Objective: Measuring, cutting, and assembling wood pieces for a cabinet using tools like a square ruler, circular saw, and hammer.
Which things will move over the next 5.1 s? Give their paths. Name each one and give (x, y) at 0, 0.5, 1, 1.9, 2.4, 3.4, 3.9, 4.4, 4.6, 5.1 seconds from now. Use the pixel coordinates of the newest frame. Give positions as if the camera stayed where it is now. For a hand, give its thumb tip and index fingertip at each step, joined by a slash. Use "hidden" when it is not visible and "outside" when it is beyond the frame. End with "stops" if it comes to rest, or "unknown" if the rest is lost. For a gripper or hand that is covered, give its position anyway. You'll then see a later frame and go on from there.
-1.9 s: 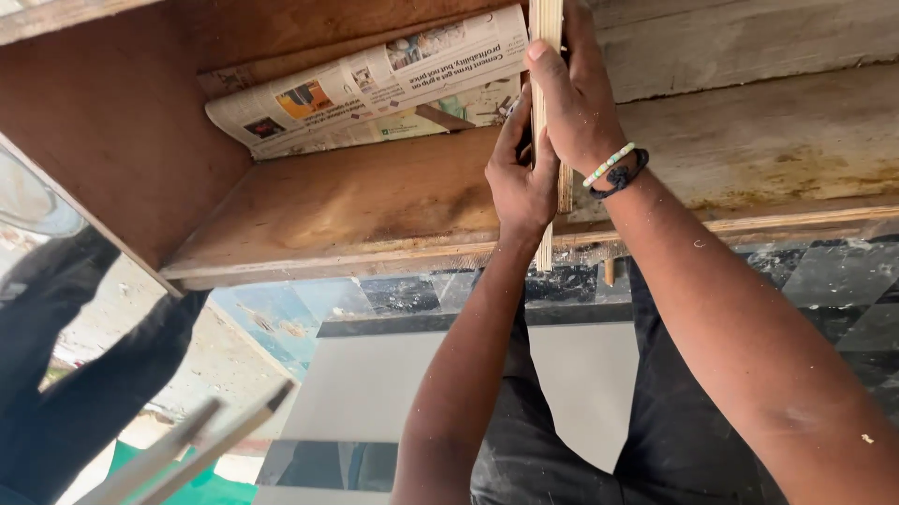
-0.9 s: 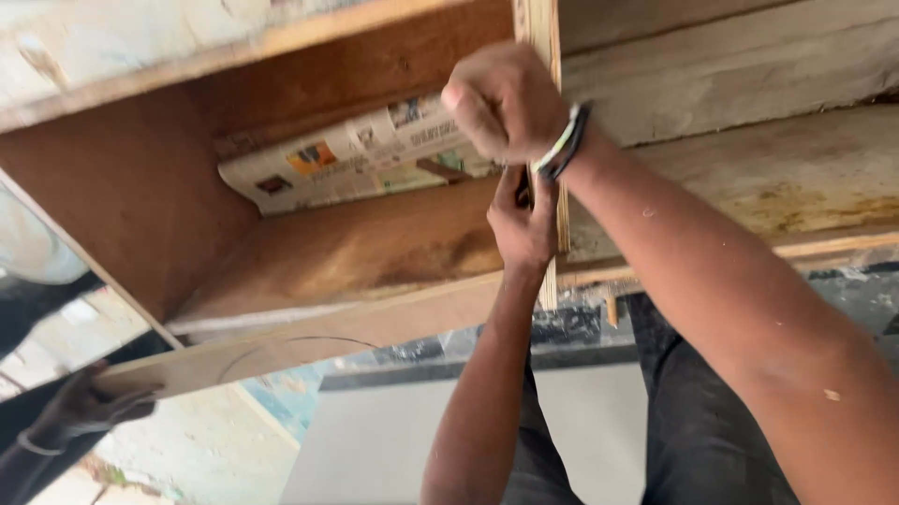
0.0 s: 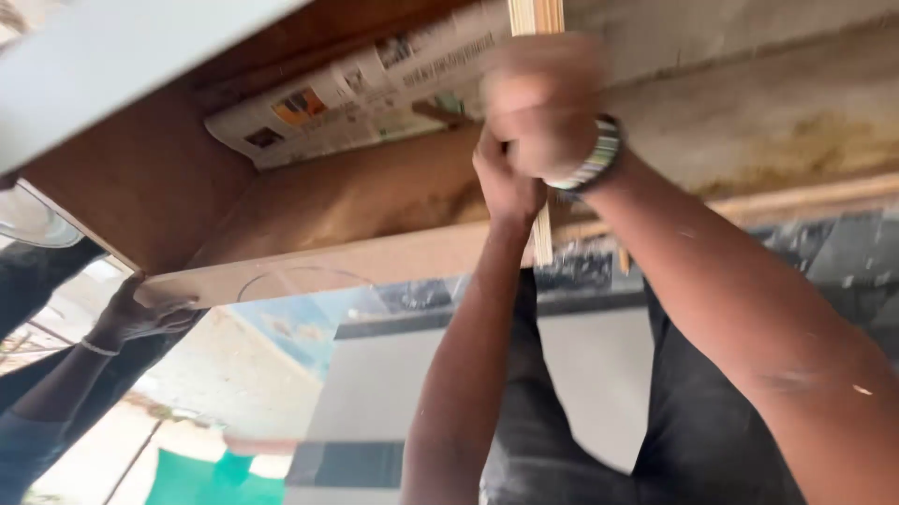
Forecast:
wooden-handled ball-peen hammer: (624, 261) hidden hidden hidden (659, 342) (606, 110) (583, 117) (606, 86) (591, 102) (599, 143)
plywood divider panel: (527, 28) (532, 99) (499, 64) (487, 168) (519, 100) (522, 61) (525, 54) (527, 59) (521, 56) (522, 118)
left hand: (534, 132)/(521, 110) (597, 151)/(488, 115) (546, 151)/(529, 137) (509, 155)/(462, 128) (551, 142)/(526, 127) (547, 159)/(519, 144) (547, 153)/(518, 139) stops
right hand: (515, 119)/(527, 128) (685, 209)/(641, 197) (667, 270)/(659, 294) (552, 251)/(552, 263) (628, 328)/(630, 329) (643, 139)/(656, 113) (633, 132)/(645, 97) (644, 117)/(658, 98) (636, 133)/(647, 110) (631, 181)/(643, 158)

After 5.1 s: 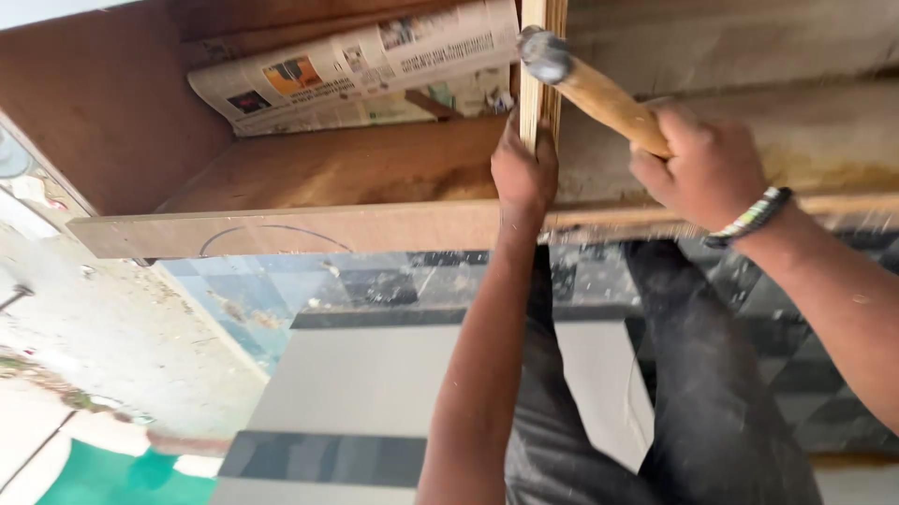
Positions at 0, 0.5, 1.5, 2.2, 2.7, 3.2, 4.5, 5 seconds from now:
wooden-handled ball-peen hammer: (615, 108) (582, 274) (579, 264) (592, 266) (600, 254) (643, 190) (667, 68) (661, 112)
plywood divider panel: (532, 91) (527, 85) (532, 90) (532, 100) (533, 95) (509, 102) (541, 25) (502, 86)
left hand: (546, 127)/(524, 112) (558, 93)/(533, 77) (559, 97)/(525, 68) (566, 94)/(520, 59) (564, 96)/(521, 55) (517, 176)/(526, 167) (565, 119)/(529, 96) (563, 193)/(528, 164)
right hand: (637, 156)/(651, 135) (605, 290)/(603, 258) (600, 283)/(593, 247) (613, 279)/(615, 246) (615, 269)/(625, 245) (665, 240)/(686, 209) (680, 120)/(689, 102) (689, 173)/(711, 100)

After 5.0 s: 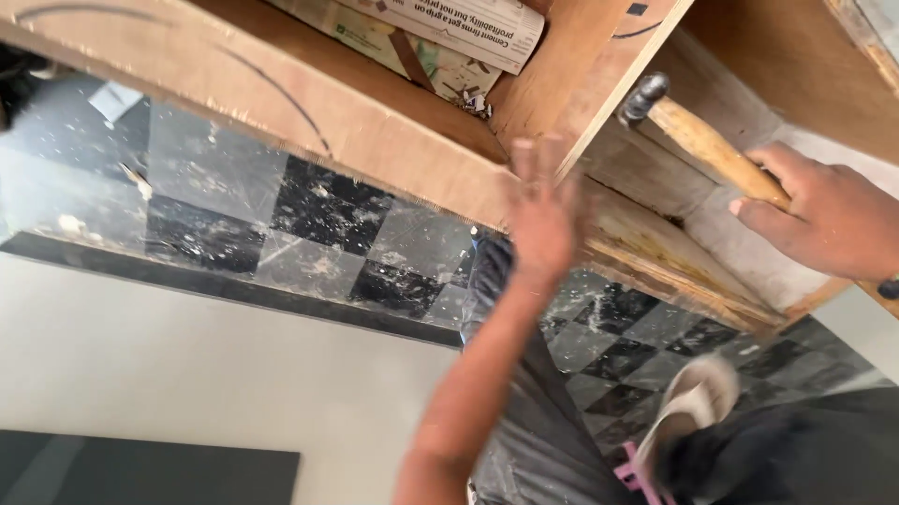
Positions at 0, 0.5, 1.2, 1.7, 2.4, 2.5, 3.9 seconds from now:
wooden-handled ball-peen hammer: (719, 154) (631, 213) (623, 219) (725, 70) (717, 77) (721, 44) (808, 137)
plywood divider panel: (590, 77) (590, 77) (597, 40) (598, 38) (579, 65) (574, 71) (578, 63)
left hand: (591, 191)/(571, 150) (505, 227)/(493, 178) (536, 141)/(507, 112) (602, 121)/(548, 92) (599, 130)/(544, 88) (589, 133)/(542, 89) (608, 127)/(546, 88)
right hand: (732, 207)/(751, 162) (617, 248)/(619, 241) (626, 237)/(631, 224) (725, 102)/(733, 88) (737, 115)/(743, 96) (750, 84)/(748, 41) (805, 163)/(775, 144)

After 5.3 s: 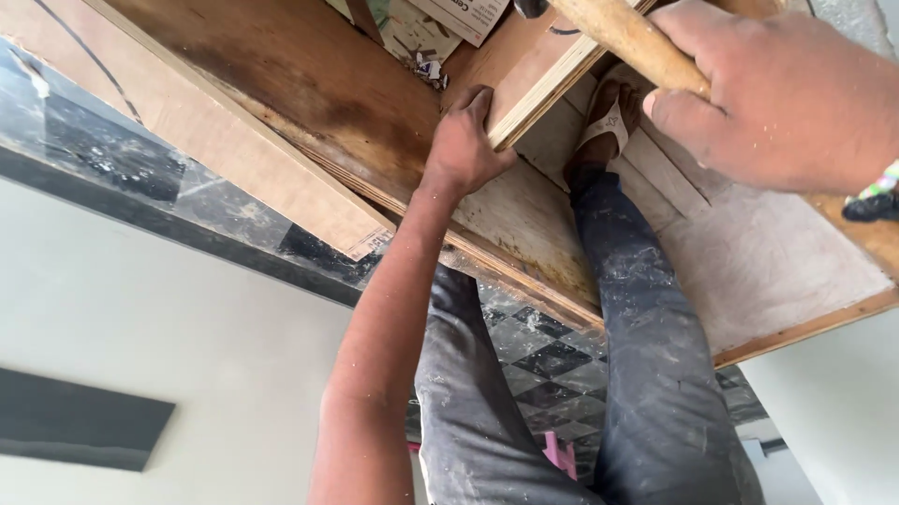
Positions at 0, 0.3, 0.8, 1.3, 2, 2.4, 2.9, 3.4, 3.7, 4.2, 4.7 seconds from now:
wooden-handled ball-peen hammer: (646, 49) (679, 76) (649, 254) (596, 233) (609, 232) outside (798, 25) outside outside outside (386, 403)
plywood divider panel: (527, 70) (533, 60) (544, 63) (535, 56) (544, 49) (568, 27) (559, 41) (541, 48) (539, 53) (517, 91) (517, 91)
left hand: (510, 148)/(485, 87) (526, 150)/(483, 87) (565, 106)/(507, 57) (558, 80)/(527, 33) (558, 80)/(524, 40) (557, 85)/(517, 47) (563, 104)/(522, 59) (602, 115)/(537, 51) (615, 121)/(554, 56) (452, 308)/(411, 252) (284, 471)/(276, 452)
right hand: (661, 102)/(668, 49) (674, 132)/(670, 79) (639, 266)/(622, 249) (588, 239)/(573, 225) (602, 241)/(587, 226) (861, 148)/(882, 129) (790, 36)/(806, 9) (878, 101)/outside outside outside (353, 421)/(360, 353)

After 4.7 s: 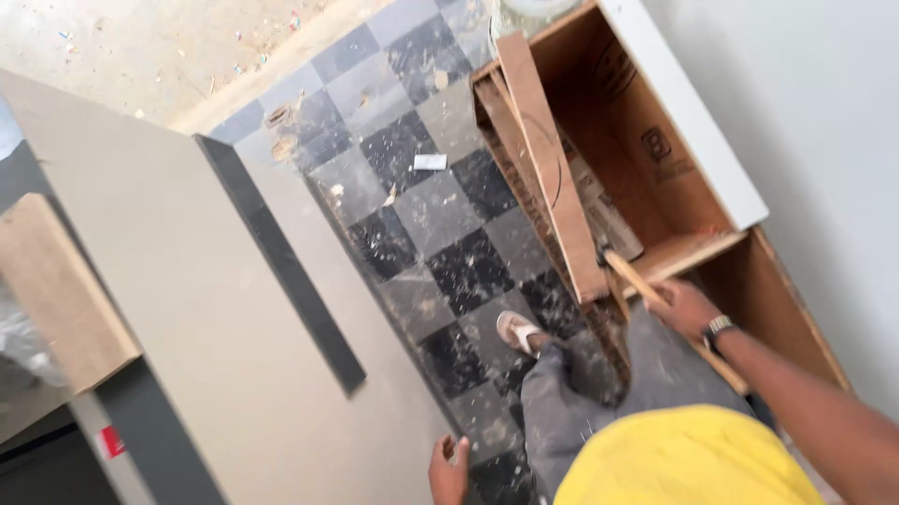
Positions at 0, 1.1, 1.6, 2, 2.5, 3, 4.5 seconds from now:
wooden-handled ball-peen hammer: (660, 306) (704, 458) (683, 381) (680, 356) (687, 354) (674, 372) (689, 349)
long plywood strip with one white face and an arc mark: (551, 168) (551, 168) (549, 165) (548, 205) (605, 281) (594, 291) (606, 261)
left hand: (467, 438)/(448, 434) (501, 289)/(509, 251) (545, 158)/(577, 165) (543, 204)/(578, 200) (613, 282)/(635, 270) (611, 274)/(628, 272) (653, 271)/(631, 251)
right hand: (647, 306)/(648, 289) (697, 444)/(697, 437) (675, 380)/(680, 382) (671, 356)/(671, 359) (681, 362)/(682, 359) (668, 377)/(668, 374) (679, 344)/(681, 352)

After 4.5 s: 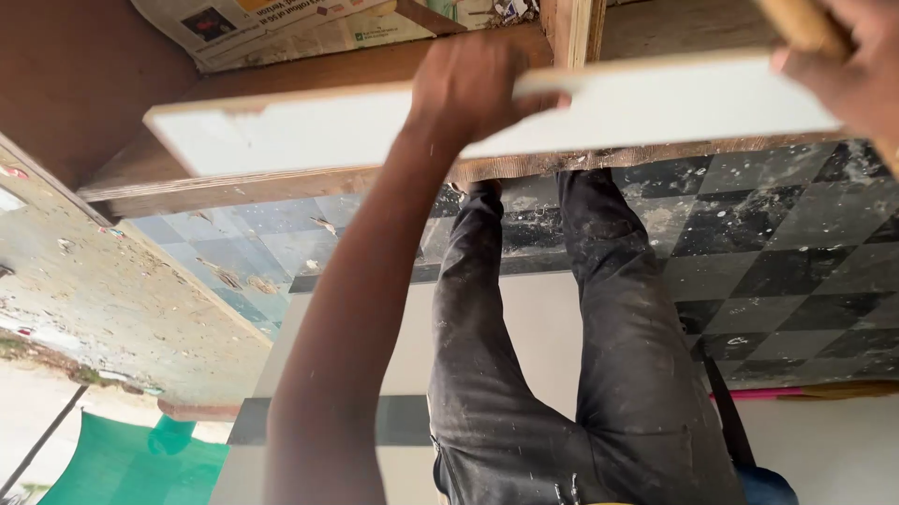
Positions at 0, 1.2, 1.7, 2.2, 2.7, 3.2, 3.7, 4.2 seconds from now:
wooden-handled ball-peen hammer: (808, 28) (808, 28) (794, 16) outside outside outside outside outside
long plywood strip with one white face and an arc mark: (506, 112) (552, 94) (557, 90) (599, 69) (630, 58) (626, 66) (606, 69) (601, 66)
left hand: (565, 106)/(502, 98) (560, 138)/(521, 69) (560, 138)/(523, 72) (563, 132)/(522, 70) (568, 128)/(526, 66) (570, 129)/(526, 69) (572, 130)/(551, 49) (572, 132)/(544, 61)
right hand: (773, 58)/(796, 43) (765, 51)/(761, 58) (760, 38)/(762, 6) (760, 31)/(779, 9) (796, 6)/outside (720, 41)/(735, 8) outside outside

